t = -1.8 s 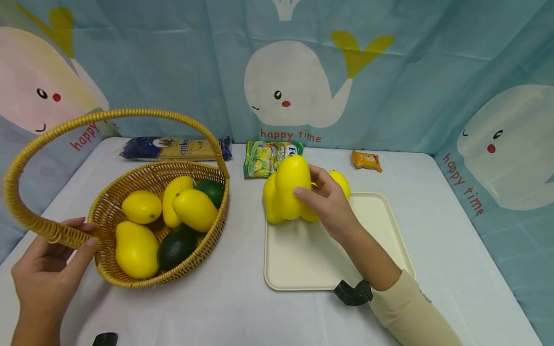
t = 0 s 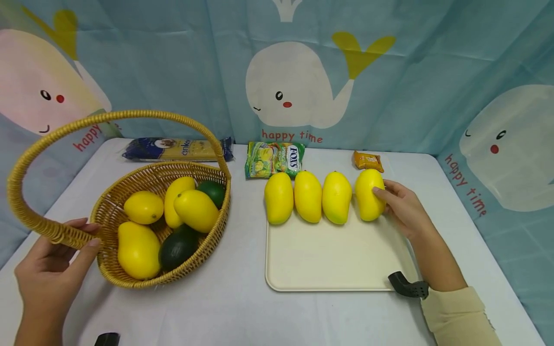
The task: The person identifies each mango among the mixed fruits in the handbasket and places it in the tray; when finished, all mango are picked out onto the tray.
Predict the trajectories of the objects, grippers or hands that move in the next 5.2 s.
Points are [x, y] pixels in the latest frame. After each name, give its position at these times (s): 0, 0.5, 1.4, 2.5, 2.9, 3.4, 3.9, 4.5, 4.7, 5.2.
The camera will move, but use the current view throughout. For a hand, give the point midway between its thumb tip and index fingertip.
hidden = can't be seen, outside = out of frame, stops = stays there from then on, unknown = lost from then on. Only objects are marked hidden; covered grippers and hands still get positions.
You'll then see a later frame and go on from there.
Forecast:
right hand: [373, 183] [370, 184] [370, 184] [373, 183] [371, 184] [374, 172] [293, 188] [193, 212] [178, 209] [176, 203]

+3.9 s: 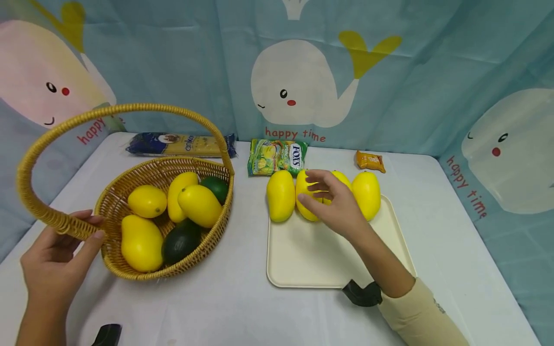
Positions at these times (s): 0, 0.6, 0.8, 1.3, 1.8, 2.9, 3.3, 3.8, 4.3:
yellow mango: [200, 206] [200, 206] [195, 204] [195, 201] [207, 202] [229, 205] [235, 216] [255, 232] [282, 255]
right hand: [297, 185] [197, 207] [182, 204] [180, 197] [193, 196] [225, 209] [230, 213] [250, 224] [273, 241]

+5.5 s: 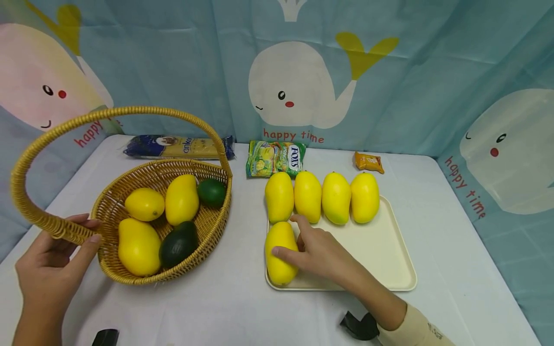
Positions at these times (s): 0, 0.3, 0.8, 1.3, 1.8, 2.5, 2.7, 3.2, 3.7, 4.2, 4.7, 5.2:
yellow mango: [281, 253] [281, 253] [275, 266] stops
yellow mango: [182, 200] [182, 200] [182, 200] [182, 200] [179, 198] [174, 196] [170, 197] [172, 197] [175, 198] [180, 198] [184, 201] [198, 202]
right hand: [276, 235] [277, 236] [276, 230] [215, 205] [166, 200] [161, 206] [162, 204] [165, 199] [168, 198] [171, 198] [175, 200] [188, 201]

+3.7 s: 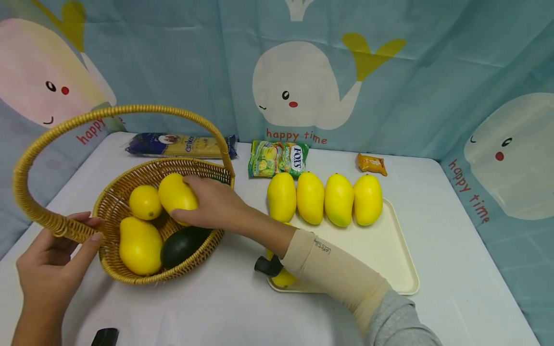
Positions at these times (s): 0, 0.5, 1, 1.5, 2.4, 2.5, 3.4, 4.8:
yellow mango: [177, 197] [183, 198] [186, 201] [200, 202] [254, 220] [263, 221] [316, 246] [319, 262]
right hand: [170, 197] [173, 197] [177, 199] [191, 201] [249, 218] [257, 218] [310, 241] [313, 263]

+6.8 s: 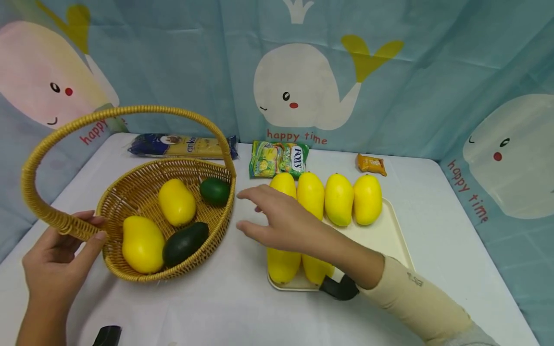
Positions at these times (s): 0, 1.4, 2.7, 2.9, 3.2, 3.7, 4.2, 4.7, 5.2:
yellow mango: [177, 203] [167, 203] [167, 199] [172, 198] [174, 202] [182, 208] [201, 210] [225, 214] [254, 220]
right hand: [231, 212] [158, 199] [159, 191] [162, 191] [166, 194] [176, 200] [195, 204] [221, 207] [253, 213]

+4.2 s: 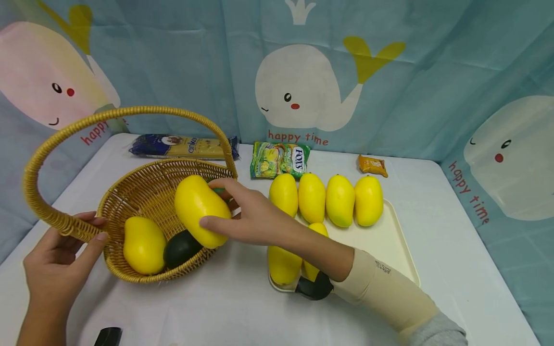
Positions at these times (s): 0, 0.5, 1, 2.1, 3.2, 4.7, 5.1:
yellow mango: [203, 210] [227, 215] [256, 221] [336, 226] [354, 256] stops
right hand: [197, 204] [223, 208] [255, 214] [338, 220] [351, 249] [331, 229] [268, 245]

